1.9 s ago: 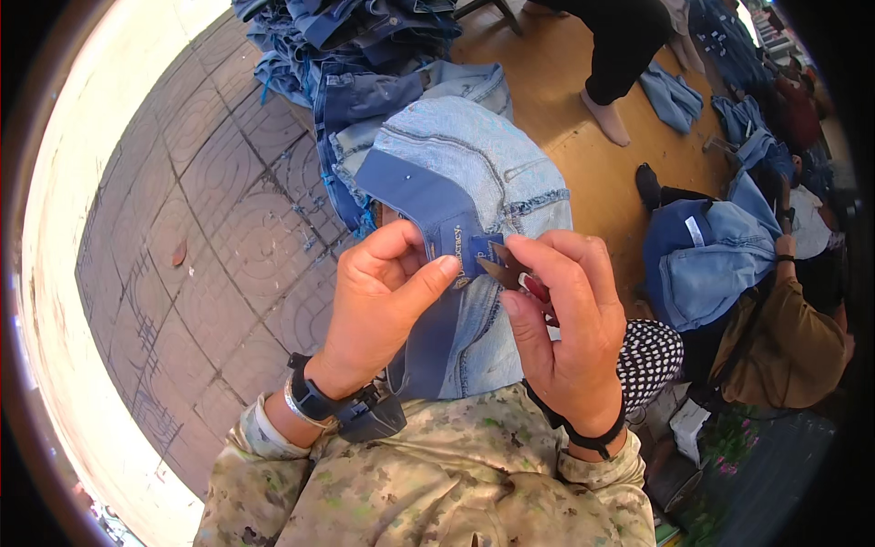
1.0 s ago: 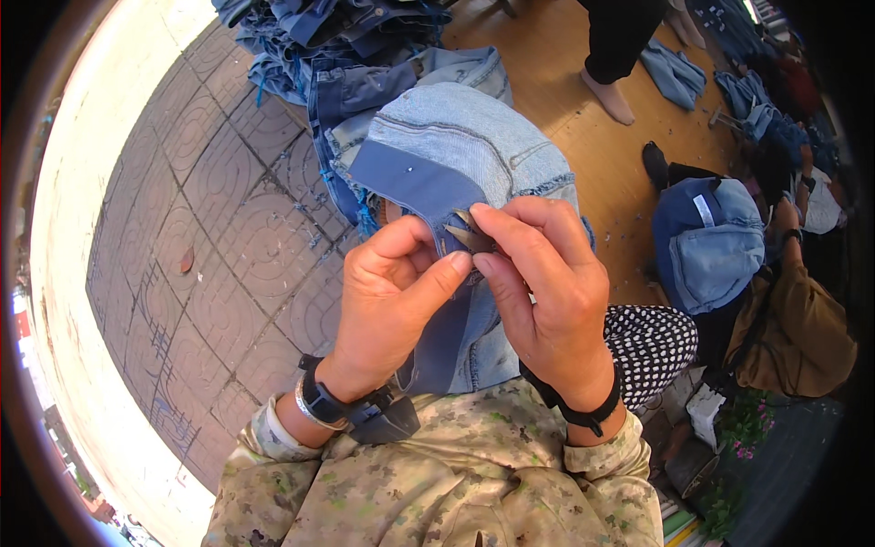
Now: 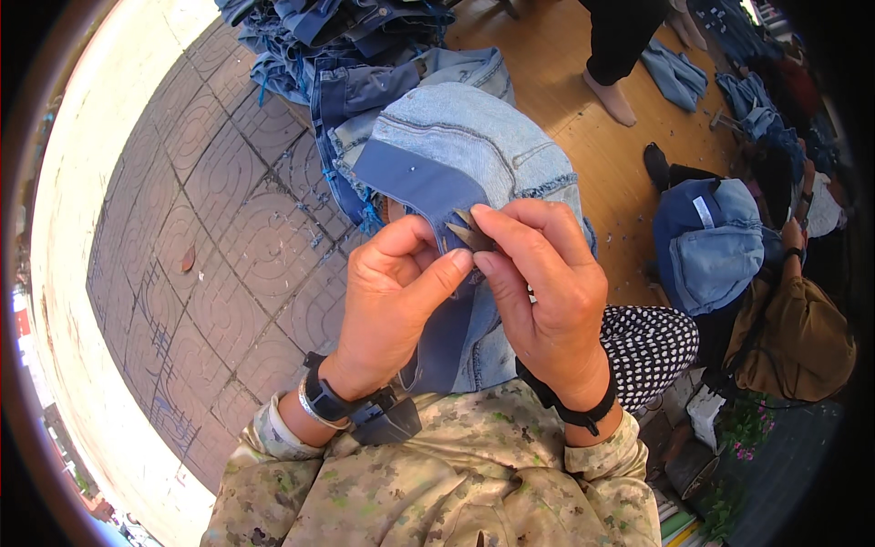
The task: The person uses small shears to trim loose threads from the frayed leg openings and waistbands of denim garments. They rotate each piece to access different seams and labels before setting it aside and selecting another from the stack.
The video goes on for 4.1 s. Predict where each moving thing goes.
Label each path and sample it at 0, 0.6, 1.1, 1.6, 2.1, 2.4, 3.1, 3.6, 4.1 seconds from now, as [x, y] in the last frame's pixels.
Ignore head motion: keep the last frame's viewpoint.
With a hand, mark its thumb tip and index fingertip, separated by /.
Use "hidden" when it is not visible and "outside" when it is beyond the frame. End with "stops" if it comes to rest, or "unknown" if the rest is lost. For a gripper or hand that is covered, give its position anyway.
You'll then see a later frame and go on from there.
light blue inside-out jeans with dark blue waistband: [492, 200] [492, 201] [497, 210] [488, 218] [488, 222] [489, 217] [487, 209] [482, 211] [478, 210]
small red-handled thread snips: [488, 242] [469, 238] [534, 216] [533, 232] [461, 311] [520, 266] [515, 248] [517, 238] [521, 233]
right hand: [488, 255]/[488, 213] [490, 260]/[479, 216] [529, 233]/[527, 199] [495, 245]/[512, 184] [472, 303]/[460, 268] [482, 263]/[508, 212] [483, 240]/[491, 204] [486, 235]/[493, 203] [493, 238]/[501, 201]

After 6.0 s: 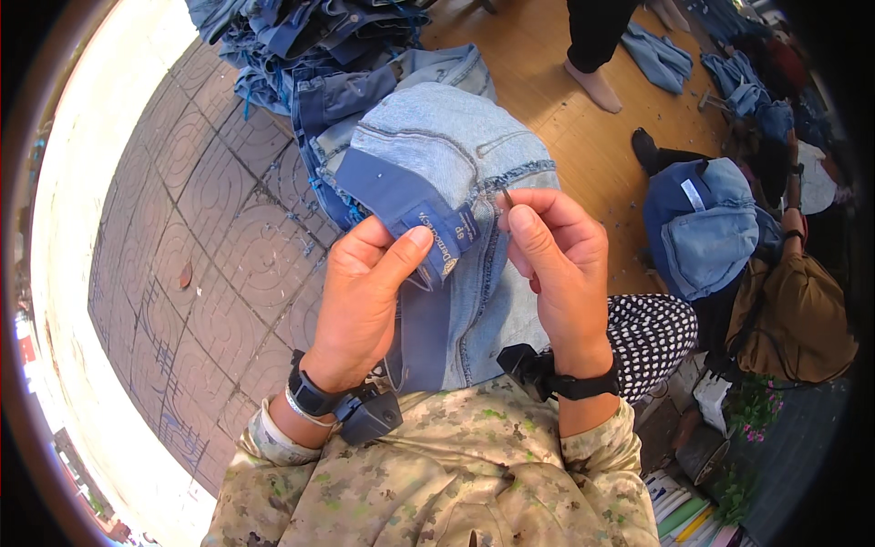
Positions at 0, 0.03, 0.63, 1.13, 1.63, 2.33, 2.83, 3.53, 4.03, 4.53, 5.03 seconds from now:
light blue inside-out jeans with dark blue waistband: [465, 212] [464, 212] [467, 214] [469, 213] [468, 214] [466, 215] [460, 209] [444, 214] [443, 217] [436, 222] [430, 240]
small red-handled thread snips: [510, 208] [509, 208] [527, 216] [512, 256] [500, 246] [570, 219] [549, 222] [503, 245] [490, 239] [382, 307] [421, 303]
left hand: [423, 229]/[437, 213] [424, 229]/[437, 213] [438, 242]/[445, 219] [429, 238]/[440, 216] unknown
right hand: [506, 219]/[497, 204] [507, 221]/[500, 201] [487, 210]/[495, 188] [492, 263]/[503, 237] [483, 248]/[495, 227] [553, 212]/[550, 189] [525, 221]/[523, 207] [480, 240]/[488, 222] [463, 228]/[464, 206] [398, 301]/[359, 260] [387, 298]/[390, 245]

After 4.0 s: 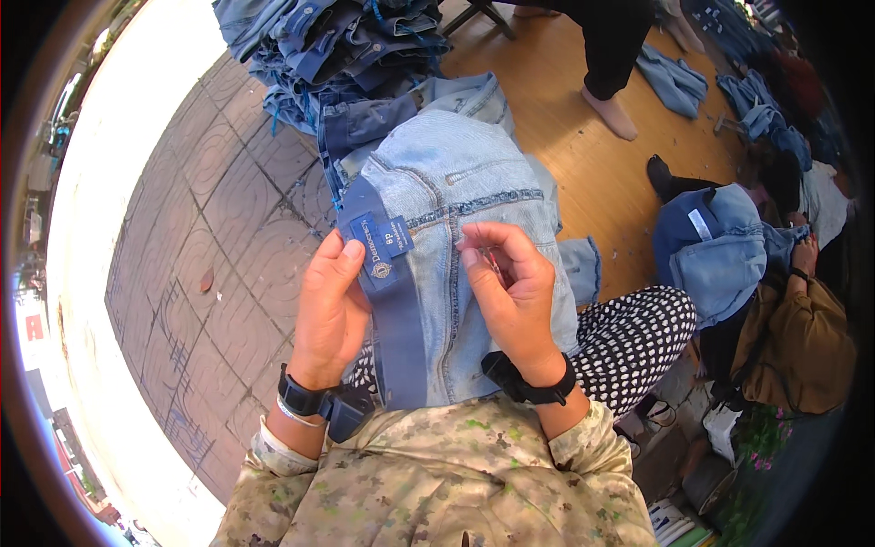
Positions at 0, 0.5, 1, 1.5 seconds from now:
light blue inside-out jeans with dark blue waistband: [448, 243] [443, 248] [433, 264] [449, 250]
small red-handled thread snips: [492, 265] [390, 321] [422, 319] [479, 285]
left hand: [349, 237]/[375, 214] [348, 255]/[365, 235] [331, 288]/[363, 263] [381, 268]/[367, 225]
right hand: [468, 254]/[469, 234] [406, 318]/[372, 278] [394, 313]/[398, 267] [451, 292]/[451, 261]

